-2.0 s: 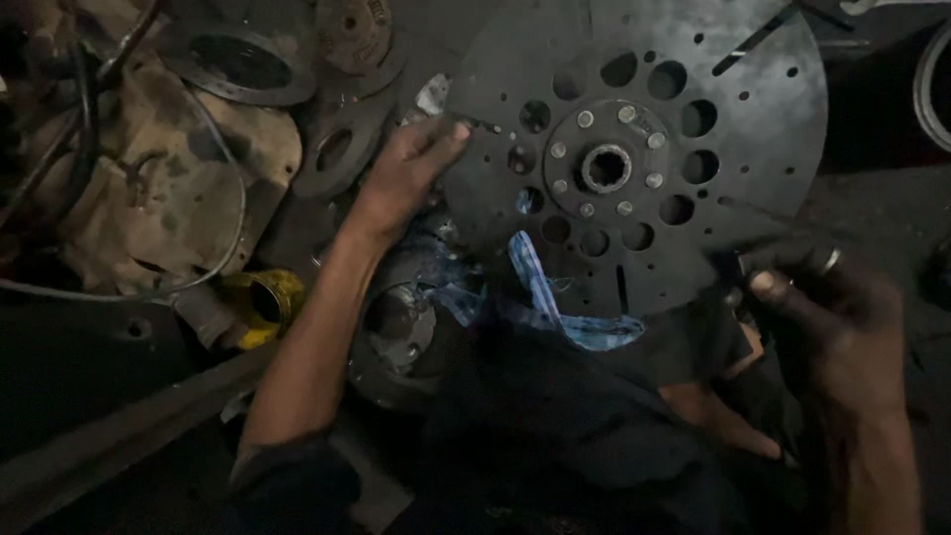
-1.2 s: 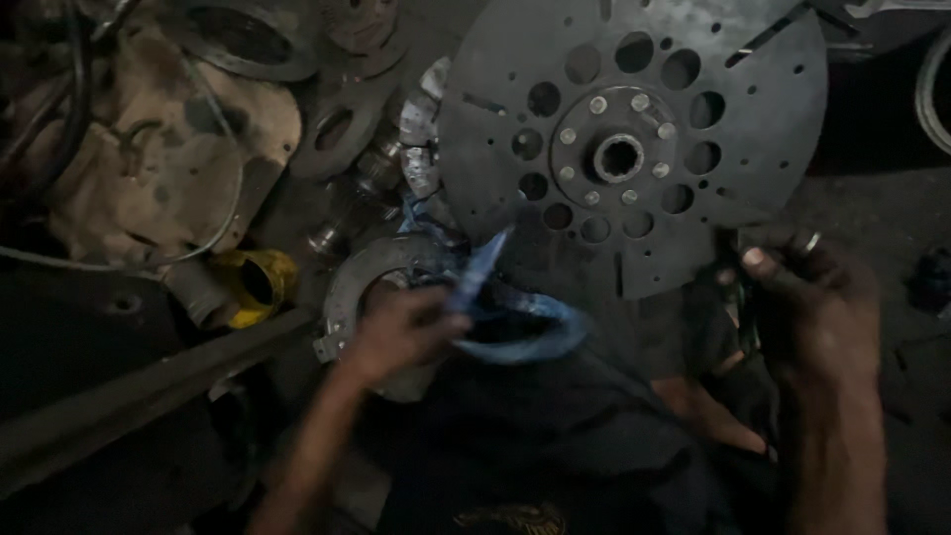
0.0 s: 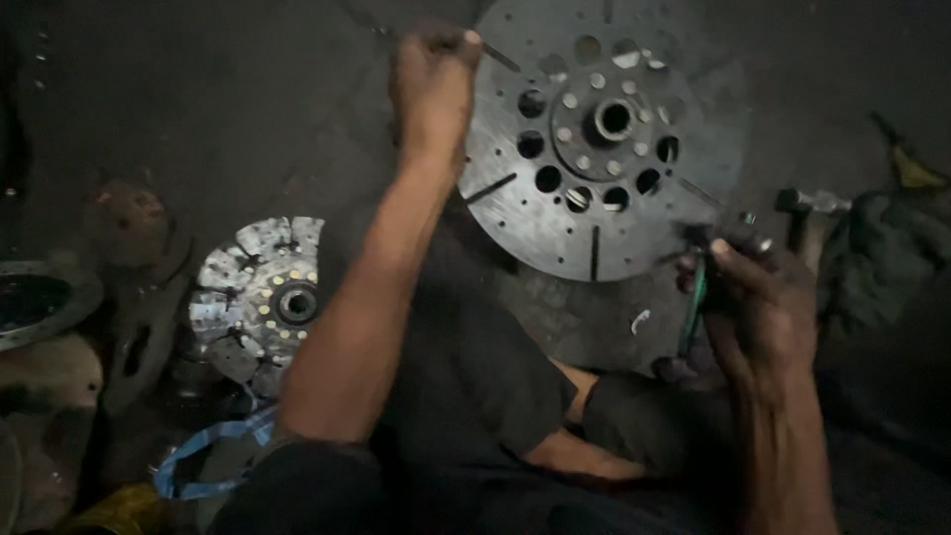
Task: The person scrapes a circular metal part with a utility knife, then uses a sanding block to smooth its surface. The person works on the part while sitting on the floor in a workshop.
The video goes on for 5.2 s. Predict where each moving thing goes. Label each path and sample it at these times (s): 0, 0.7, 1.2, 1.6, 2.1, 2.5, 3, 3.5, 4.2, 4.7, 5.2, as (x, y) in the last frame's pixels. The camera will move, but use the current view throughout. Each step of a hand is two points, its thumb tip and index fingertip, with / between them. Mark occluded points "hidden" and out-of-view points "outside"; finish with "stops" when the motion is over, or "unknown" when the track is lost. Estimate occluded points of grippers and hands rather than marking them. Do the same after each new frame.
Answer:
large perforated metal disc: (602, 126) (647, 75) (660, 80) (659, 78) (659, 74) (665, 75) (679, 80) (683, 74) (676, 68) (682, 67) (673, 72)
green utility knife: (695, 297) (703, 240) (722, 239) (705, 243) (685, 247) (670, 250) (702, 249) (724, 242) (704, 236) (689, 244) (679, 251)
left hand: (473, 29)/(464, 32) (490, 8)/(483, 17) (493, 12)/(485, 14) (494, 11)/(485, 10) (496, 10)/(486, 5) (496, 10)/(487, 3) outside outside outside outside outside
right hand: (714, 245)/(720, 221) (695, 230)/(708, 215) (710, 252)/(718, 216) (695, 249)/(702, 214) (700, 250)/(698, 216) (679, 267)/(680, 229) (698, 252)/(709, 221) (727, 291)/(734, 224) (693, 297)/(702, 223) (671, 318)/(686, 237) (686, 317)/(677, 239)

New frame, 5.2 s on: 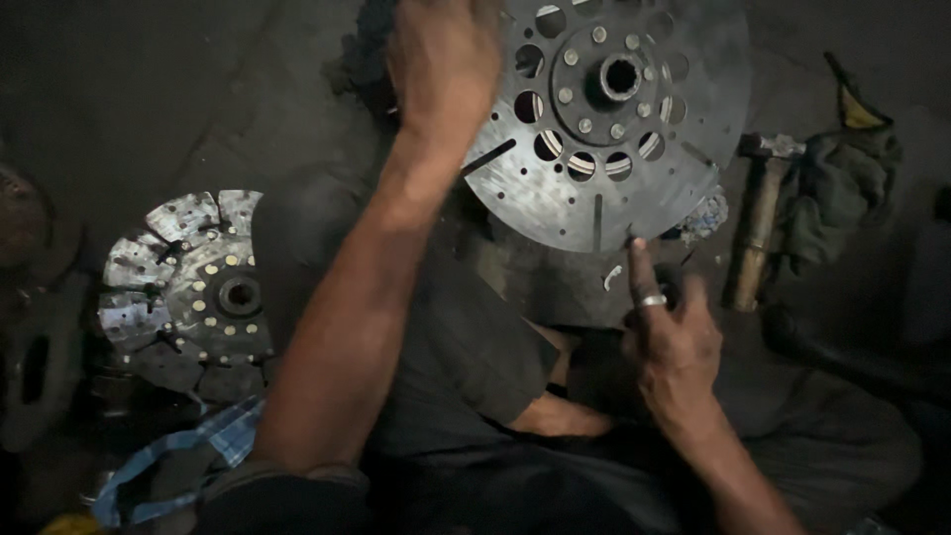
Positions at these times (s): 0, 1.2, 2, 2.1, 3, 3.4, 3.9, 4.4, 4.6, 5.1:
green utility knife: (635, 256) (613, 263) (635, 242) (625, 249) (674, 230) (668, 258) (679, 255) (684, 251) (657, 265) (668, 263)
left hand: outside (632, 144)/(634, 22) (636, 138)/(639, 9) (633, 138)/(634, 16) (633, 142)/(641, 9) (629, 144)/(645, 20) (628, 149)/(663, 19) stops
right hand: (646, 316)/(635, 245) (634, 320)/(621, 240) (644, 299)/(639, 225) (643, 304)/(628, 230) (661, 300)/(677, 215) (654, 320)/(669, 239) (656, 325)/(683, 240) (669, 308)/(690, 230) (665, 318)/(667, 242) (670, 318)/(681, 241)

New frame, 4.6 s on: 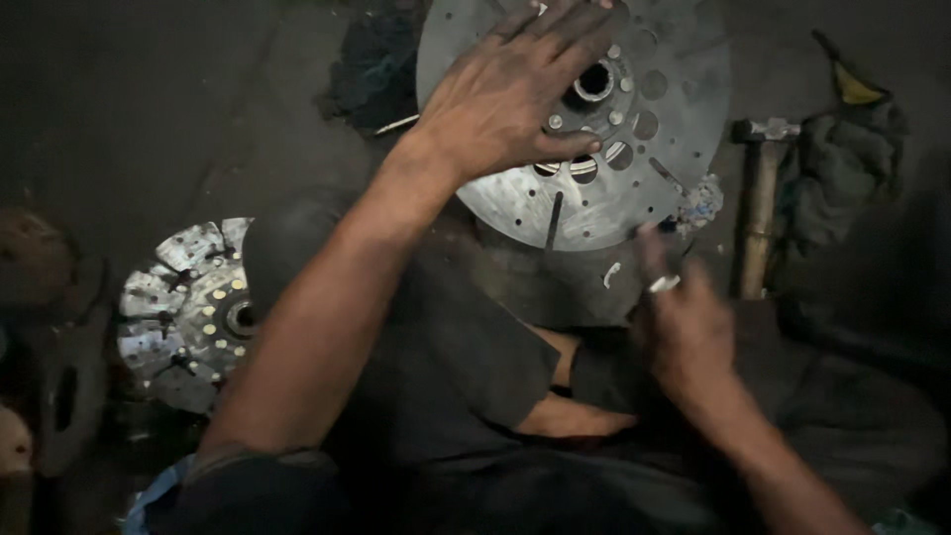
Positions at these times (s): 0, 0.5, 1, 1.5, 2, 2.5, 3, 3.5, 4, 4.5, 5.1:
green utility knife: (645, 253) (655, 250) (666, 241) (680, 230) (666, 228) (636, 252) (609, 258) (608, 252) (633, 316) (648, 283) (610, 240)
right hand: (659, 306)/(651, 229) (662, 305)/(664, 226) (656, 310)/(655, 251) (661, 298)/(683, 220) (651, 297)/(668, 221) (639, 311)/(641, 236) (627, 302)/(619, 232) (623, 297)/(613, 228) (629, 345)/(617, 272) (648, 292)/(641, 251) (636, 276)/(636, 210)

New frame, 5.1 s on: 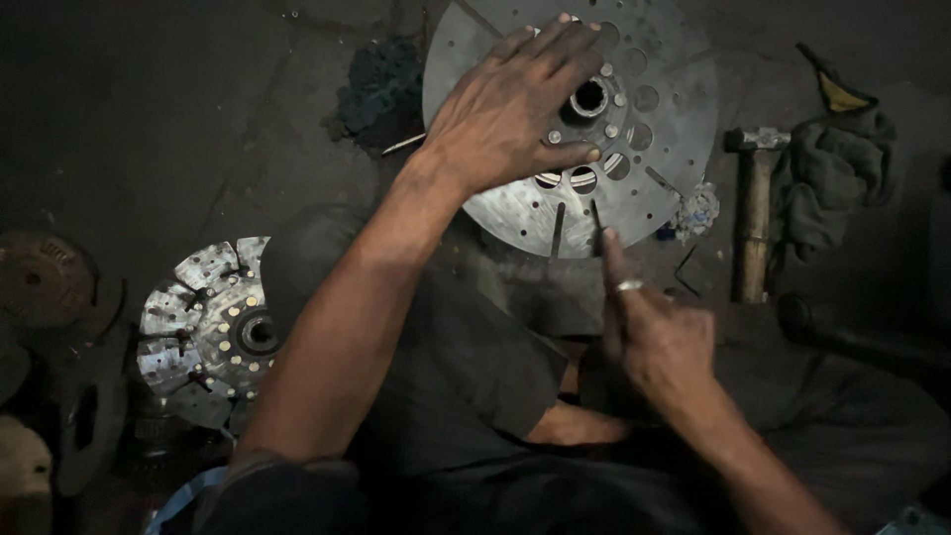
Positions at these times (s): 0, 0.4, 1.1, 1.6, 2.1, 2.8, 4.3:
large perforated metal disc: (574, 104) (574, 104) (573, 102) (572, 101) (572, 105) (582, 109) (598, 107)
green utility knife: (603, 250) (603, 252) (591, 250) (590, 247) (595, 245) (616, 249) (731, 330)
left hand: (593, 160)/(599, 47) (590, 161)/(601, 44) (590, 162)/(600, 42) (591, 160)/(599, 46) (591, 159)/(601, 47) (598, 167)/(611, 47) (606, 125)/(615, 54)
right hand: (631, 283)/(626, 220) (627, 302)/(602, 240) (609, 294)/(598, 241) (612, 286)/(604, 245) (619, 285)/(614, 243) (635, 284)/(638, 268) (759, 293)/(743, 278)

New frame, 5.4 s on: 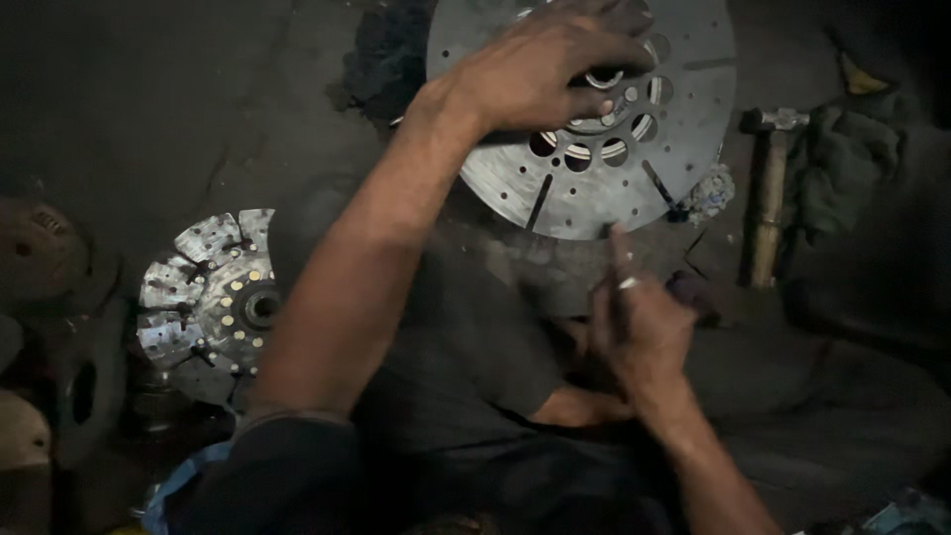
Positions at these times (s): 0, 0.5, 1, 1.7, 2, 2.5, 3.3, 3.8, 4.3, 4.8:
green utility knife: (611, 250) (611, 258) (608, 257) (611, 255) (631, 238) (644, 222) (634, 232) (626, 247) (626, 250) (612, 255)
left hand: (606, 114)/(639, 58) (608, 111)/(643, 58) (611, 105)/(641, 54) (608, 98)/(644, 44) (611, 92)/(647, 43) (607, 100)/(638, 50) stops
right hand: (607, 281)/(623, 225) (607, 287)/(621, 239) (613, 283)/(618, 230) (615, 275)/(617, 222) (631, 275)/(635, 220) (635, 260)/(644, 205) (639, 273)/(628, 255) (627, 281)/(638, 227) (624, 278)/(633, 224) (617, 278)/(615, 224)

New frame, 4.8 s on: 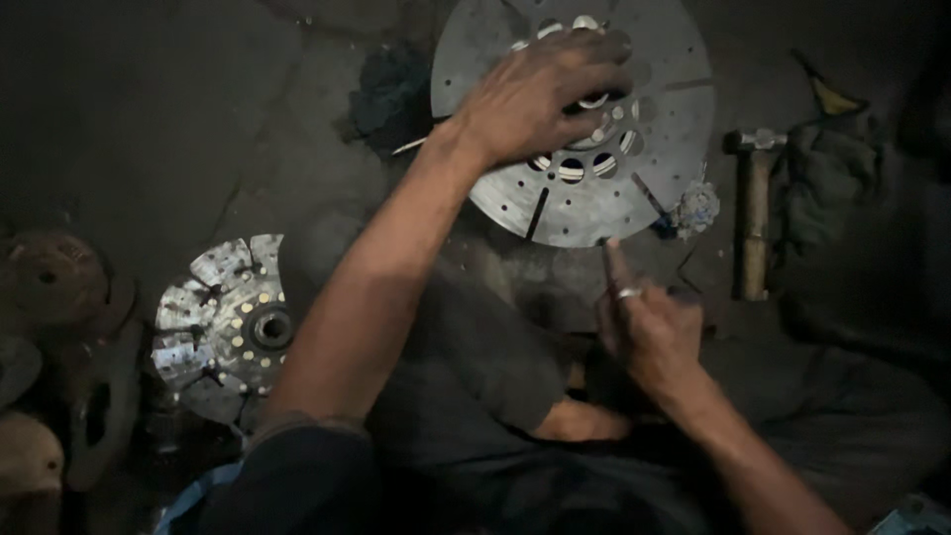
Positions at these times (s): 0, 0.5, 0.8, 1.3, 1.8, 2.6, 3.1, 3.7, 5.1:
green utility knife: (608, 262) (602, 258) (601, 247) (599, 248) (599, 242) (620, 225) (616, 227) (638, 215) (614, 232)
left hand: (600, 117)/(618, 78) (602, 126)/(627, 69) (601, 126)/(624, 71) (607, 111)/(618, 55) (608, 102)/(612, 50) (604, 99)/(609, 47) (600, 104)/(607, 53) (604, 103)/(614, 45) (606, 99)/(613, 50)
right hand: (614, 285)/(610, 231) (607, 286)/(608, 230) (613, 281)/(611, 227) (610, 274)/(612, 221) (610, 272)/(608, 215) (630, 259)/(624, 208) (626, 265)/(621, 212) (627, 264)/(637, 201) (633, 266)/(622, 222)

